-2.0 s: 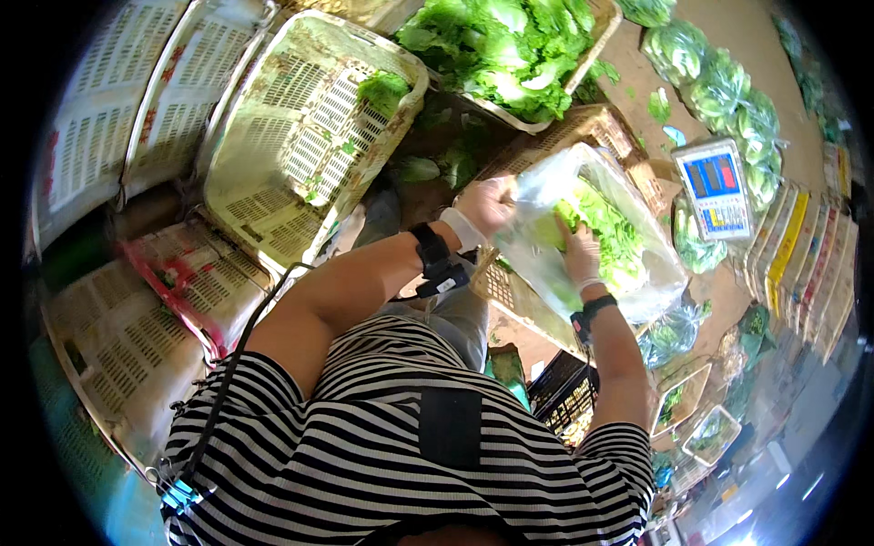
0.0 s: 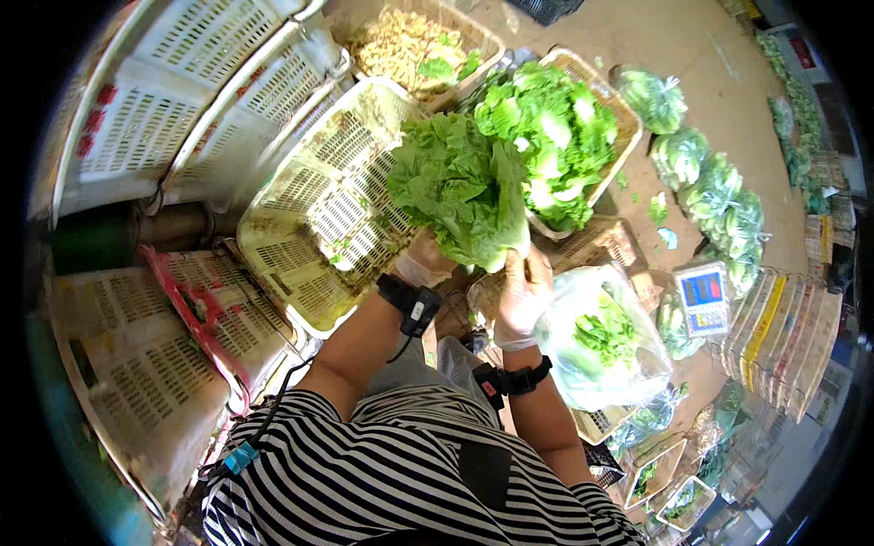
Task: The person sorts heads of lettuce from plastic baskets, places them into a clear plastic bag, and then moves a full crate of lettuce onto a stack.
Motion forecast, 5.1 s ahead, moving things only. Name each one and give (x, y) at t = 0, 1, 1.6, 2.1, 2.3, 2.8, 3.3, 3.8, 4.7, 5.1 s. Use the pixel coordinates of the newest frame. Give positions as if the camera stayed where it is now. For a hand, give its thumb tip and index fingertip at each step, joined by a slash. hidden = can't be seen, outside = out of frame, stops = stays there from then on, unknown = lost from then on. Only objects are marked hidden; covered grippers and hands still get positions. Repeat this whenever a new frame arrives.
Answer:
clear plastic bag: (601, 337) (601, 337) (601, 337) (601, 337) (601, 337) (601, 337) (611, 366) (584, 344) (600, 323) (600, 323)
leafy green lettuce head: (462, 188) (570, 207) (489, 201) (473, 179) (600, 206) (558, 328) (588, 324) (644, 368) (572, 327) hidden
left hand: (467, 231)/(476, 205) (516, 277)/(555, 207) (441, 214)/(525, 181) (481, 219)/(478, 176) (533, 254)/(488, 180) (539, 297)/(539, 267) (554, 322)/(551, 295) (551, 383)/(548, 367) (475, 332)/(471, 306) (328, 326)/(329, 317)
right hand: (511, 252)/(520, 241) (576, 289)/(601, 256) (620, 293)/(612, 287) (522, 288)/(587, 219) (584, 289)/(616, 250) (608, 352)/(586, 330) (588, 397)/(601, 363) (642, 383)/(652, 365) (559, 345)/(561, 325) (569, 267)/(564, 257)

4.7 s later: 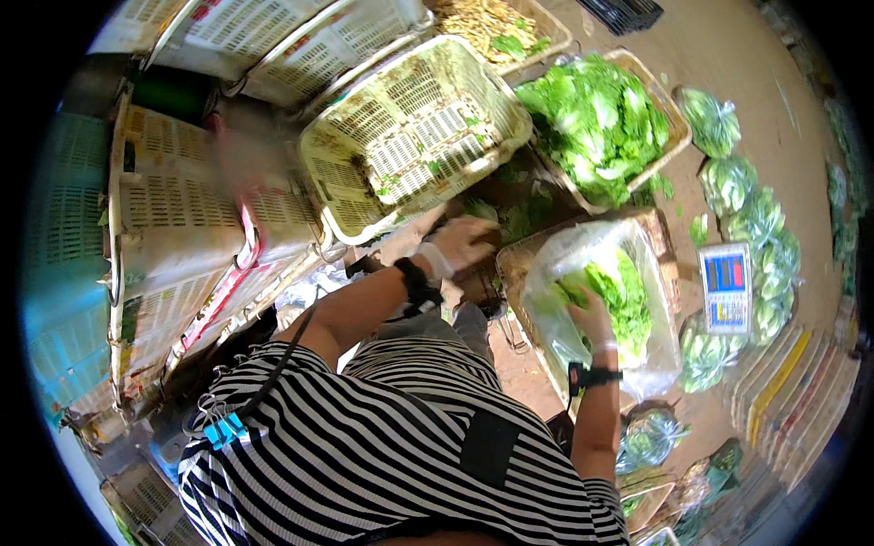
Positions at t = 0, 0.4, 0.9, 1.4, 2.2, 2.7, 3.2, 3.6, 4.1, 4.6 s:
yellowish slotted plastic basket: (414, 136) (416, 144) (416, 144) (418, 137) (428, 166) (432, 163) (401, 129) stops
left hand: (491, 248)/(494, 224) (358, 238)/(362, 232) (340, 229)/(340, 232) (391, 204)/(391, 211) (358, 275)/(362, 288) (414, 248)/(408, 226) (320, 131)/(316, 130) unknown
right hand: (573, 304)/(579, 286) (594, 210)/(592, 206) (555, 149)/(546, 169) (563, 144)/(562, 151) (524, 116)/(532, 108) (528, 104)/(537, 106) (468, 28)/(473, 30) unknown

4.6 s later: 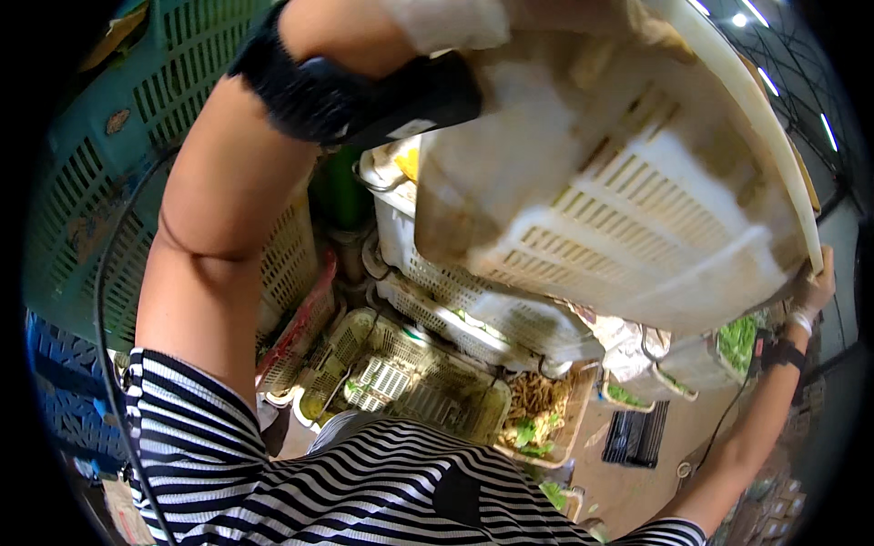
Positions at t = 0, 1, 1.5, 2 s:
white crate of lettuce: (621, 184) (588, 265) (598, 266) (559, 312)
right hand: (812, 254)/(813, 249) (728, 405)/(743, 387) (735, 410)/(744, 396) (830, 356)/(829, 345)

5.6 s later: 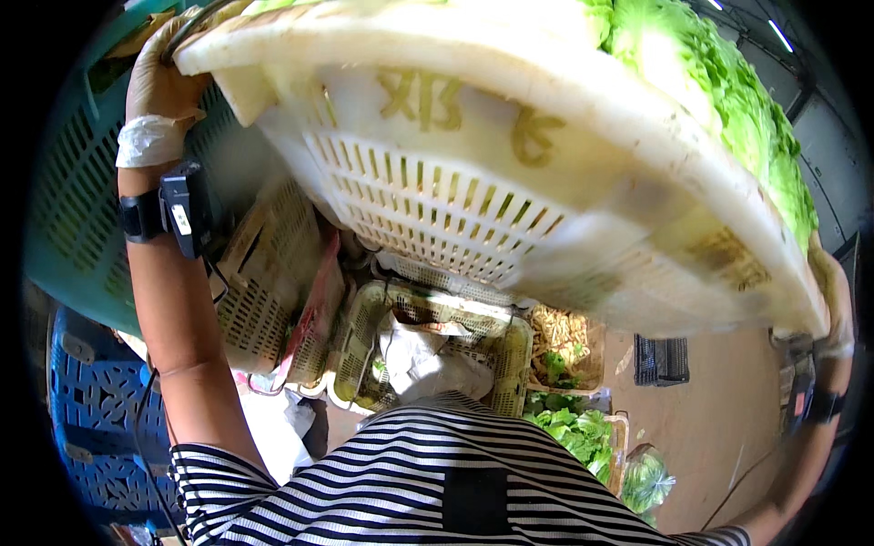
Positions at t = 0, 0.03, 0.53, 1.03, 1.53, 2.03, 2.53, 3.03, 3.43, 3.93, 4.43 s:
white crate of lettuce: (526, 171) (530, 173) (495, 167) (485, 141) (478, 226) (498, 280) (511, 261) (514, 304) (496, 314) (472, 334) (468, 338)
left hand: (156, 40)/(193, 13) (155, 39)/(194, 12) (95, 167)/(126, 116) (164, 185)/(185, 102) (198, 210)/(223, 210) (218, 280)/(239, 268) (250, 253)/(273, 245) (350, 261)/(343, 263) (334, 316)/(326, 302) (328, 333)/(314, 332) (354, 352)/(346, 351)
right hand: (815, 230)/(789, 225) (818, 237)/(792, 230) (811, 233)/(799, 246) (802, 248)/(790, 254) (792, 302)/(781, 301) (780, 304)/(768, 298) (768, 307)/(763, 303) (681, 395)/(682, 402) (652, 372)/(655, 379) (605, 381)/(610, 381) (602, 377)/(615, 375)

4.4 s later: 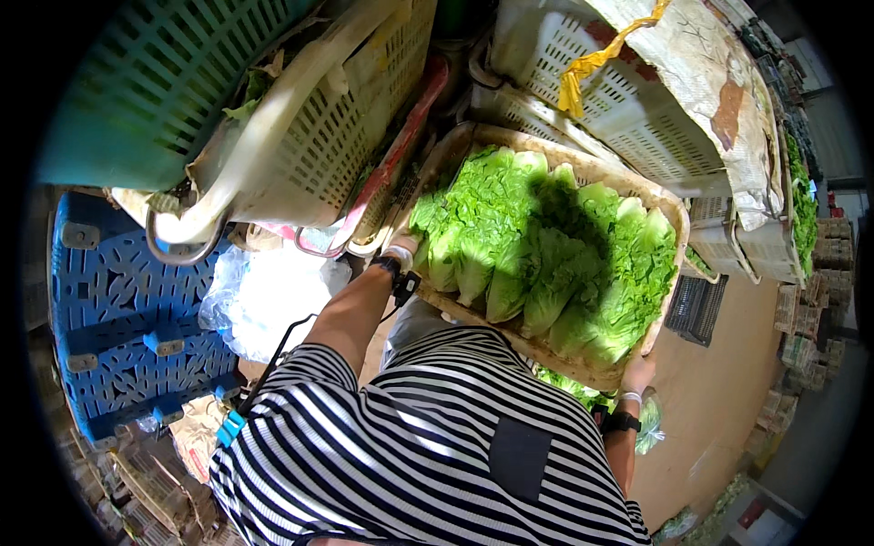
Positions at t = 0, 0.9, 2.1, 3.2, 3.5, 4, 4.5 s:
white crate of lettuce: (539, 255) (531, 247) (522, 232) stops
long green lettuce head: hidden hidden hidden (593, 310) (593, 310) (574, 292) (581, 298)
left hand: (416, 233)/(406, 228) (394, 266)/(385, 265) (355, 261)/(349, 249) outside outside (219, 495)/outside (439, 197)/(468, 221)
right hand: (637, 344)/(646, 344) (647, 337)/(653, 340) (626, 339)/(626, 341) (555, 327)/(571, 330) (527, 321)/(571, 325) (540, 317)/(578, 323) (556, 322)/(579, 325)

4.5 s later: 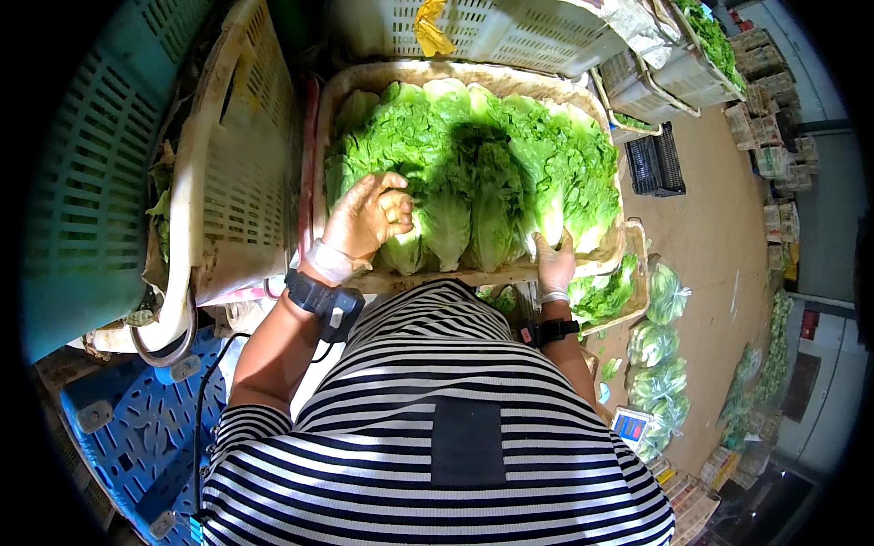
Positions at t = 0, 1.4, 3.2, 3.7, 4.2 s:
long green lettuce head: (549, 205) (571, 202) (620, 358) (614, 281) (543, 389)
left hand: (366, 177)/(403, 184) (544, 225)/(563, 217) (613, 371)/(624, 359) (602, 278)/(612, 282) (553, 349)/(547, 342)
right hand: (537, 236)/(560, 229) (580, 302)/(593, 299) (602, 425)/(603, 420) (634, 360)/(608, 337) (568, 440)/(565, 433)

